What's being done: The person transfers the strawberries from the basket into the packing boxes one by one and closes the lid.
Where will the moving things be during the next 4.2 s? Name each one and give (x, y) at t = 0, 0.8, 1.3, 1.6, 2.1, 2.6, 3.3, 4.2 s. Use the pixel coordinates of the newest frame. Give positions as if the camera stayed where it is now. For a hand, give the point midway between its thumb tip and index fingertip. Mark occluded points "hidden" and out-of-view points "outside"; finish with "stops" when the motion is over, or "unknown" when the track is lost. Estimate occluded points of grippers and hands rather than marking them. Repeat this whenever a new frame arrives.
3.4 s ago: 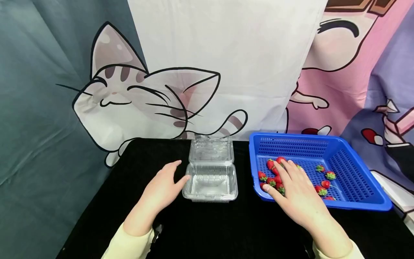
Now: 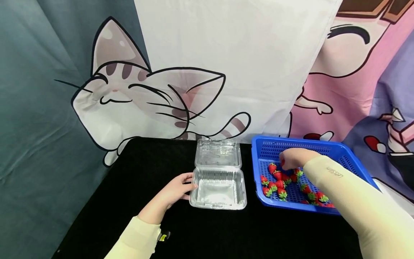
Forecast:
large red strawberry: (282, 163) (251, 152) (210, 176) (206, 179) (200, 182) stops
right hand: (283, 166) (247, 154) (211, 182) (208, 187) (202, 186) (198, 183) (249, 139) (272, 160)

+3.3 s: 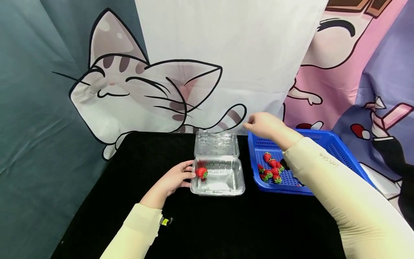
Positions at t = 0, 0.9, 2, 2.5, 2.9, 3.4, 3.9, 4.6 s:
red strawberry: (267, 157) (267, 157) (268, 159) (271, 145) (266, 130) (220, 173) (208, 177) (201, 184)
right hand: (246, 129) (267, 150) (268, 159) (269, 146) (261, 132) (217, 174) (205, 181) (200, 188)

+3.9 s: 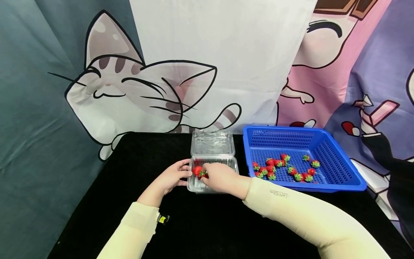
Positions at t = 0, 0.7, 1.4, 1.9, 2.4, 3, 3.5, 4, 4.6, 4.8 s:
red strawberry: (204, 175) (198, 182) stops
red strawberry: (285, 157) (285, 157) (285, 157) (285, 157) (285, 157) (285, 157) (284, 158) (283, 152) (271, 134) (253, 137)
right hand: (202, 179) (196, 186) (198, 173) (238, 139) (274, 136) (281, 153) (284, 159) (281, 154) (268, 138) (251, 142)

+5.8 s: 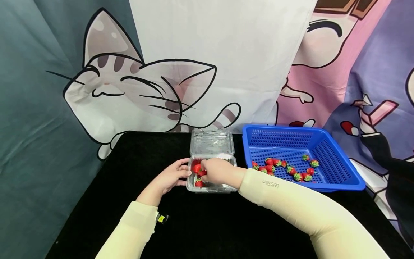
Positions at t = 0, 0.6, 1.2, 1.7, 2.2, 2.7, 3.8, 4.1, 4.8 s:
red strawberry: (269, 162) (269, 162) (269, 162) (269, 162) (269, 162) (269, 162) (269, 162) (269, 161) (263, 140)
right hand: (202, 178) (201, 179) (199, 175) (213, 152) (249, 131) (265, 152) (270, 161) (268, 160) (261, 141)

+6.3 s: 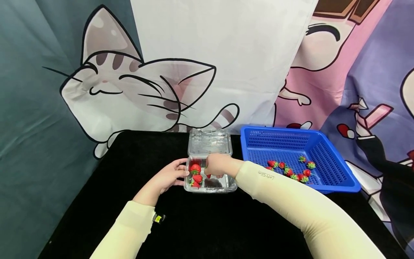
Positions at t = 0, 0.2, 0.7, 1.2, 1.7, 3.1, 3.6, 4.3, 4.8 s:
red strawberry: (253, 166) (253, 166) (253, 166) (253, 166) (253, 166) (252, 163) (252, 162) (251, 139) (216, 169)
right hand: (208, 174) (206, 172) (205, 174) (202, 171) (221, 139) (253, 168) (255, 166) (250, 143) (218, 176)

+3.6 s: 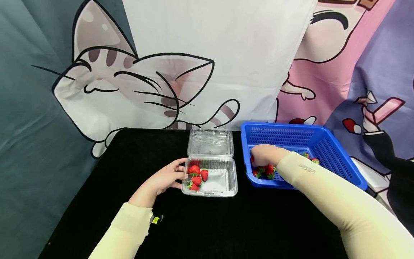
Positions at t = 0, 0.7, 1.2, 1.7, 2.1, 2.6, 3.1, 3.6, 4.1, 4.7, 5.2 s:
red strawberry: (253, 160) (251, 136) (216, 169) (206, 182) (204, 184) stops
right hand: (256, 165) (251, 141) (217, 176) (209, 187) (206, 188) (204, 176) (234, 145) (269, 147) (274, 160) (275, 163) (275, 159)

